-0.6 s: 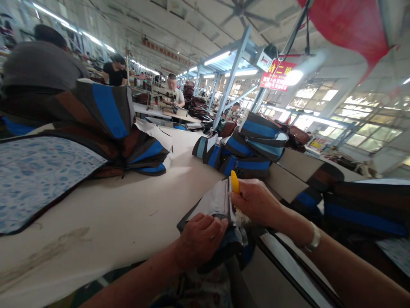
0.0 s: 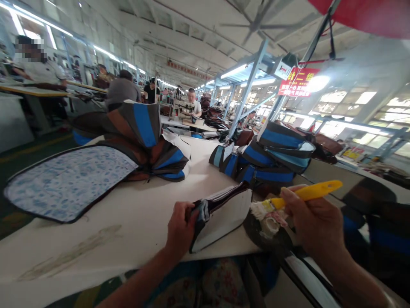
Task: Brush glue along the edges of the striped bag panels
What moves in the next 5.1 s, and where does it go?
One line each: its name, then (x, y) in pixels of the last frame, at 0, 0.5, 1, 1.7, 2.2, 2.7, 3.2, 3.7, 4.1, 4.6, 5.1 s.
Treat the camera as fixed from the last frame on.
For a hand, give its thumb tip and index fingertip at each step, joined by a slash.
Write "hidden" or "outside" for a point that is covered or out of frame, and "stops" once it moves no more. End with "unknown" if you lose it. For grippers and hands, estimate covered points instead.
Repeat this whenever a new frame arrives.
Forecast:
yellow glue brush: (295, 197) (278, 204) (250, 178) hidden hidden hidden (248, 201) (264, 202) (280, 203) (265, 187) (265, 205)
light-blue striped panel stack: (219, 216) (220, 216) (222, 228) (204, 217) (202, 206) (209, 207) (211, 221) (208, 221) (209, 219) (207, 218) (202, 220)
left hand: (196, 211)/(195, 208) (206, 213)/(210, 207) (212, 210)/(218, 204) (192, 205)/(195, 203) (189, 183)/(189, 177) (228, 228)/(225, 211) (225, 234)/(219, 237) (219, 231)/(219, 226) (219, 231)/(216, 231) (216, 227)/(219, 225) (219, 234)/(219, 235)
right hand: (284, 189)/(285, 197) (266, 198)/(265, 204) (238, 176)/(238, 184) unknown

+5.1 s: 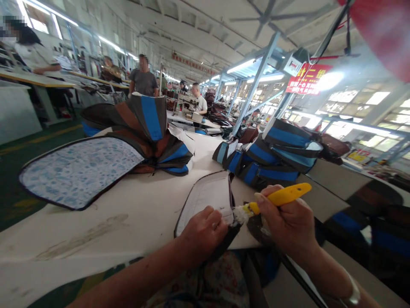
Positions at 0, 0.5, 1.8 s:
yellow glue brush: (272, 200) (268, 196) (232, 181)
light-blue striped panel stack: (208, 212) (210, 211) (210, 221)
left hand: (225, 226)/(225, 227) (222, 223)/(224, 223) (204, 205)/(210, 199)
right hand: (252, 197)/(254, 204) (256, 192)/(258, 200) (227, 174)/(230, 182)

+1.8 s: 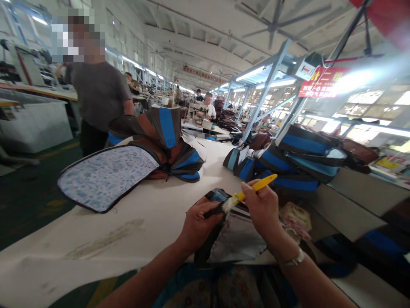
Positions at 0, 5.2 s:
yellow glue brush: (250, 191) (348, 233)
light-blue striped panel stack: (227, 231) (226, 151)
blue striped panel stack: (162, 127) (229, 213)
left hand: (221, 214)/(226, 208) (220, 227)/(219, 208)
right hand: (245, 183)/(247, 191) (338, 231)/(339, 231)

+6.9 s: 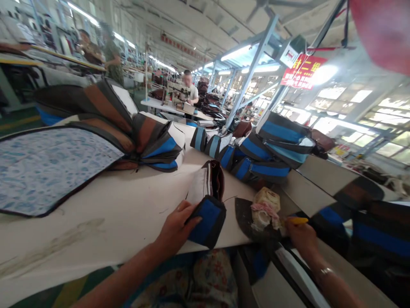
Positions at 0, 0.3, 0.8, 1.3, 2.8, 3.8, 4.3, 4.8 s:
yellow glue brush: hidden (310, 191) (275, 195) (276, 211) (259, 208) (235, 193) (298, 179) (297, 215)
blue striped panel stack: (207, 205) (215, 212) (215, 218) (214, 217) (187, 213) (185, 235) (188, 227) (186, 221)
left hand: (200, 217)/(203, 209) (217, 217)/(221, 216) (218, 225)/(224, 220) (217, 222)/(224, 217) (156, 229)/(157, 223) (182, 223)/(184, 225) (171, 196)/(175, 191) (161, 196)/(169, 188)

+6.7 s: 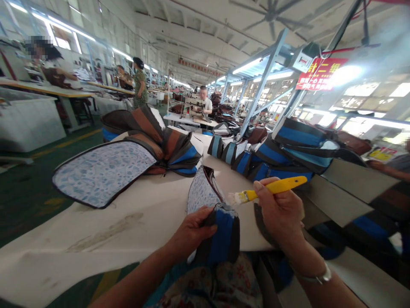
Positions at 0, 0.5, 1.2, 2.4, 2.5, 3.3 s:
yellow glue brush: (268, 189) (292, 201) (273, 221) (231, 205) (233, 202) (250, 181)
left hand: (218, 228)/(223, 220) (218, 221)/(225, 211) (231, 233)/(233, 228) (191, 220)/(189, 203) (195, 220)/(189, 202) (201, 202)/(209, 200)
right hand: (251, 185)/(251, 193) (268, 194)/(268, 194) (257, 218)/(256, 222) (236, 195)/(237, 206) (237, 195)/(237, 204) (238, 174)/(239, 182)

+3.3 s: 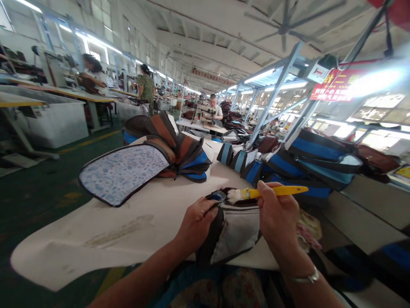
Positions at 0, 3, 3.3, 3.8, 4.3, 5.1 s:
yellow glue brush: (268, 192) hidden hidden hidden (362, 245) (323, 239)
blue striped panel stack: (229, 227) (256, 154) stops
blue striped panel stack with patterned lining: (124, 172) (124, 172) (121, 175) (134, 198) (228, 196) (241, 195)
left hand: (216, 209)/(224, 208) (138, 199)/(150, 196) (95, 199)/(116, 196) (134, 214)/(144, 211) (223, 211)/(224, 211) (234, 231)/(235, 220)

